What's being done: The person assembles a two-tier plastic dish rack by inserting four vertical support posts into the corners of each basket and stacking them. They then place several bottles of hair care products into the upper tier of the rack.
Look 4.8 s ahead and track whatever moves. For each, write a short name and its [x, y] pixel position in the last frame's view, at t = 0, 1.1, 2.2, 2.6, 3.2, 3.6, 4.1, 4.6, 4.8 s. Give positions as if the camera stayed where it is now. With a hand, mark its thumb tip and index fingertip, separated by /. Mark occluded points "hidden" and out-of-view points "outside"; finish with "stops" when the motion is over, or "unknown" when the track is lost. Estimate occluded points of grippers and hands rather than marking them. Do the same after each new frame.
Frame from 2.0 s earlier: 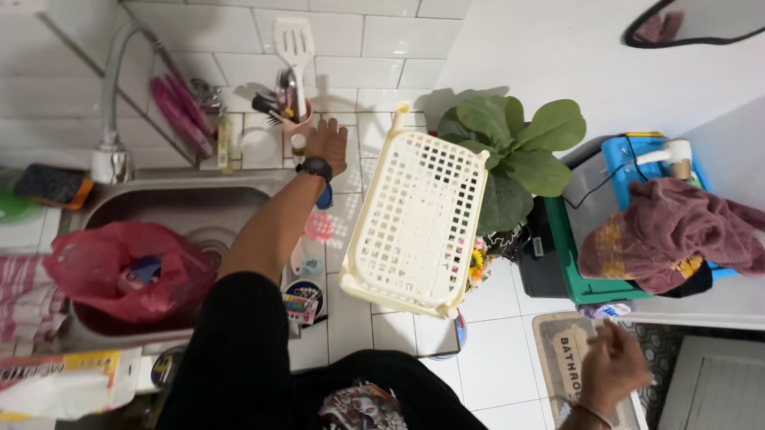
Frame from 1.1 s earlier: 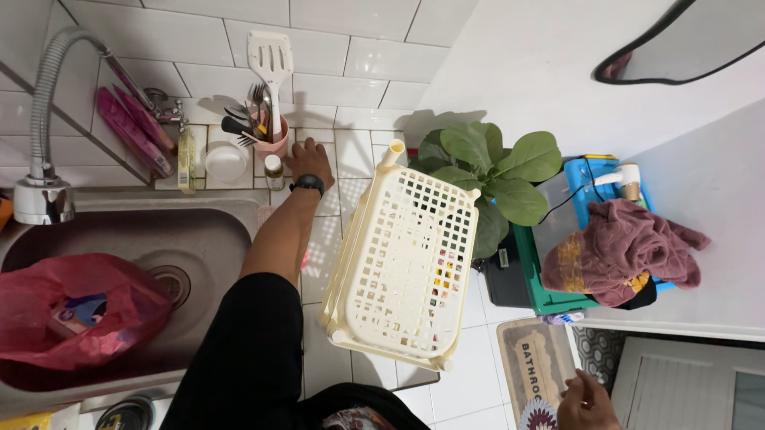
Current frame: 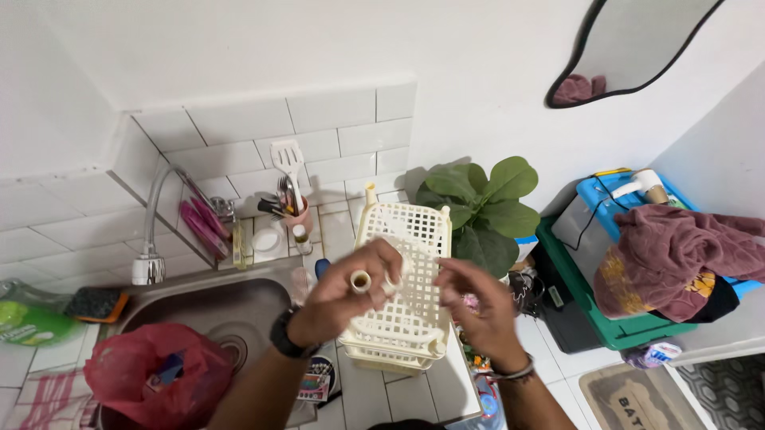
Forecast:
short cream plastic post: [391, 283] [459, 203] [453, 183] [440, 205] [439, 211] [433, 208] [425, 215] stops
short cream plastic post: hidden hidden hidden hidden hidden hidden [392, 299] [474, 313] [485, 335]
short cream plastic post: [360, 282] [361, 281] [371, 295] [368, 296] [368, 300] [366, 295] [368, 320] [373, 348] [363, 376]
left hand: [387, 296]/[371, 295] [367, 289]/[372, 266] [376, 304]/[378, 279] [375, 305]/[377, 275] [371, 308]/[377, 278] [370, 303]/[375, 278] [398, 311]/[388, 324] [402, 328]/[379, 339] [398, 364]/[364, 364]
right hand: [444, 289]/[442, 266] [459, 206]/[453, 200] [461, 195]/[447, 164] [442, 208]/[433, 191] [449, 211]/[438, 200] [433, 211]/[429, 186] [417, 338]/[425, 287] [469, 324]/[476, 287] [472, 346]/[484, 315]

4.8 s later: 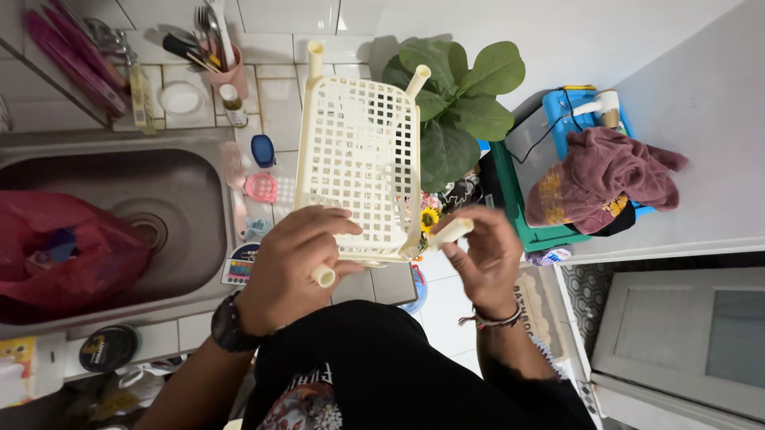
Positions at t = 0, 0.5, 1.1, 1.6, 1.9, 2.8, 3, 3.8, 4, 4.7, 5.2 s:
cream plastic tiered rack: [361, 167] [361, 167] [361, 167] [361, 167] [361, 167] [361, 167] [361, 167] [361, 167] [361, 167] [361, 167] [341, 187]
short cream plastic post: [451, 233] [421, 247] [422, 251] [423, 246] [388, 245] [401, 261] [401, 261] [392, 259] [403, 260] [403, 251] [403, 251]
short cream plastic post: [323, 276] [343, 276] [345, 282] [337, 273] [322, 247] [280, 258] [271, 254] [284, 263] [286, 266] [273, 256] [278, 257]
left hand: [362, 264]/[324, 264] [371, 253]/[342, 259] [370, 258]/[349, 262] [364, 258]/[338, 267] [323, 249]/[325, 237] [287, 265]/[273, 239] [283, 260]/[278, 238] [288, 264]/[290, 249] [285, 267]/[290, 255] [296, 268]/[252, 220] [296, 256]/[295, 238]
right hand: [440, 244]/[458, 214] [426, 248]/[427, 230] [430, 249]/[423, 237] [416, 254]/[419, 229] [359, 274]/[377, 218] [296, 264]/[303, 252] [307, 262]/[319, 240] [387, 247]/[385, 243] [387, 249]/[382, 244] [410, 229]/[416, 207] [375, 238]/[367, 231]

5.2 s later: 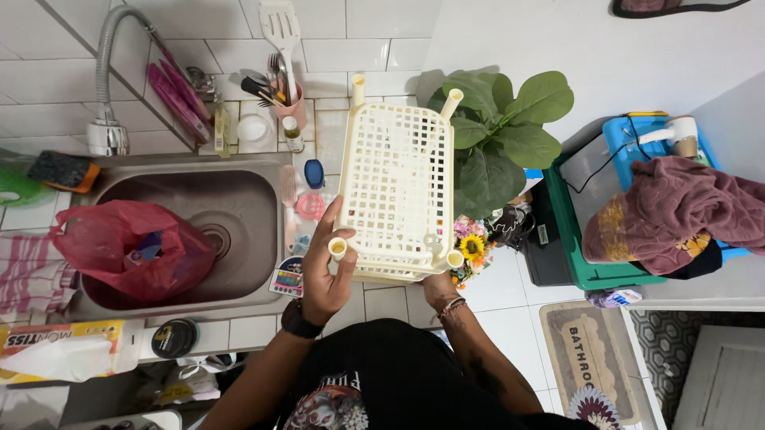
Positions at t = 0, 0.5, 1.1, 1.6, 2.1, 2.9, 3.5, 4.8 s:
cream plastic tiered rack: [398, 191] [444, 197] [467, 233] [444, 205] [426, 187] [438, 135] [406, 60] [399, 51]
left hand: [355, 249]/[355, 233] [307, 205]/[317, 191] [368, 275]/[382, 271] [355, 269]/[375, 272] [353, 252]/[350, 235] [352, 187]/[351, 173] [344, 112]/[335, 100] [340, 116]/[334, 105]
right hand: [423, 244]/[416, 237] [562, 273]/[536, 249] [445, 334]/[441, 266] [387, 263]/[391, 236] [362, 254]/[365, 218] [465, 211]/[476, 194] [441, 123]/[450, 111] [439, 108]/[444, 98]

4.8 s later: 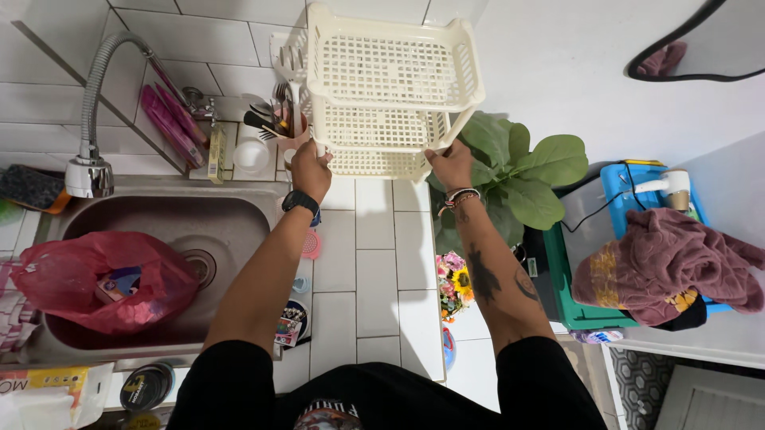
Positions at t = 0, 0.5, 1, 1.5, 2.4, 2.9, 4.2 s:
cream plastic tiered rack: [388, 98] [384, 95] [401, 113] [406, 117] [456, 100] [545, 112] [441, 229]
left hand: [329, 157]/[324, 147] [321, 165]/[312, 139] [289, 320]/[280, 298] [270, 343]/[260, 323] [279, 303]/[269, 279] [317, 216]/[303, 171] [338, 332]/[336, 314]
right hand: [427, 152]/[432, 143] [431, 148]/[455, 130] [444, 170]/[469, 153] [441, 156]/[459, 144] [514, 140]/[511, 133] [544, 129]/[535, 134] [461, 203]/[452, 205]

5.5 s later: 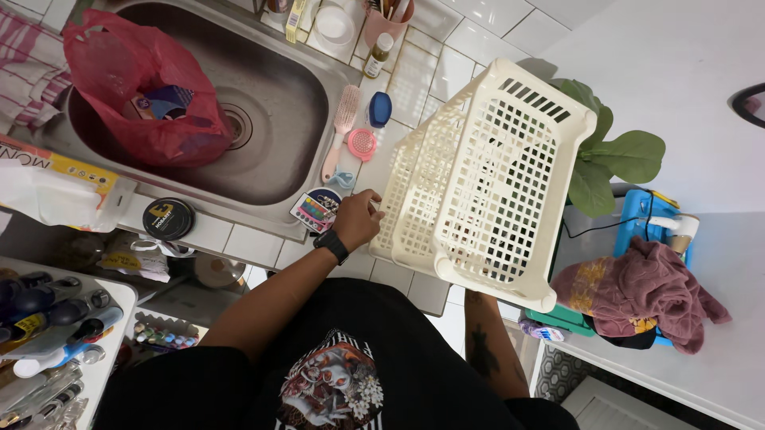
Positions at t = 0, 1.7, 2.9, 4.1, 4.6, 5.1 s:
cream plastic tiered rack: [490, 185] [498, 198] [487, 170] hidden [487, 180] [493, 182]
left hand: [382, 216]/[379, 202] [450, 193]/[459, 174] [529, 35]/[516, 40] unknown
right hand: [481, 238]/[471, 237] [575, 287]/[516, 256] [583, 61]/[575, 75] [627, 232]/[612, 206] [580, 257]/[562, 235] [596, 258]/[569, 233]

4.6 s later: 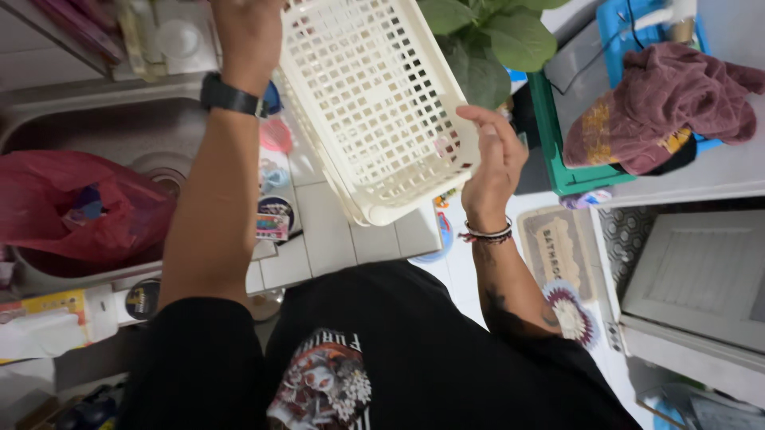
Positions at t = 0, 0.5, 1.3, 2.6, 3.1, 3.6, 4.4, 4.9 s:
cream plastic tiered rack: [373, 102] [381, 101] [379, 103] [385, 110] [383, 109] [393, 100] [372, 86] [415, 128]
right hand: [490, 131]/[466, 118] [497, 124]/[468, 113] [493, 148]/[478, 120] [488, 151]/[477, 121] [488, 157]/[480, 124] [509, 163]/[512, 145] [619, 97]/[552, 34] [642, 35]/[552, 41]

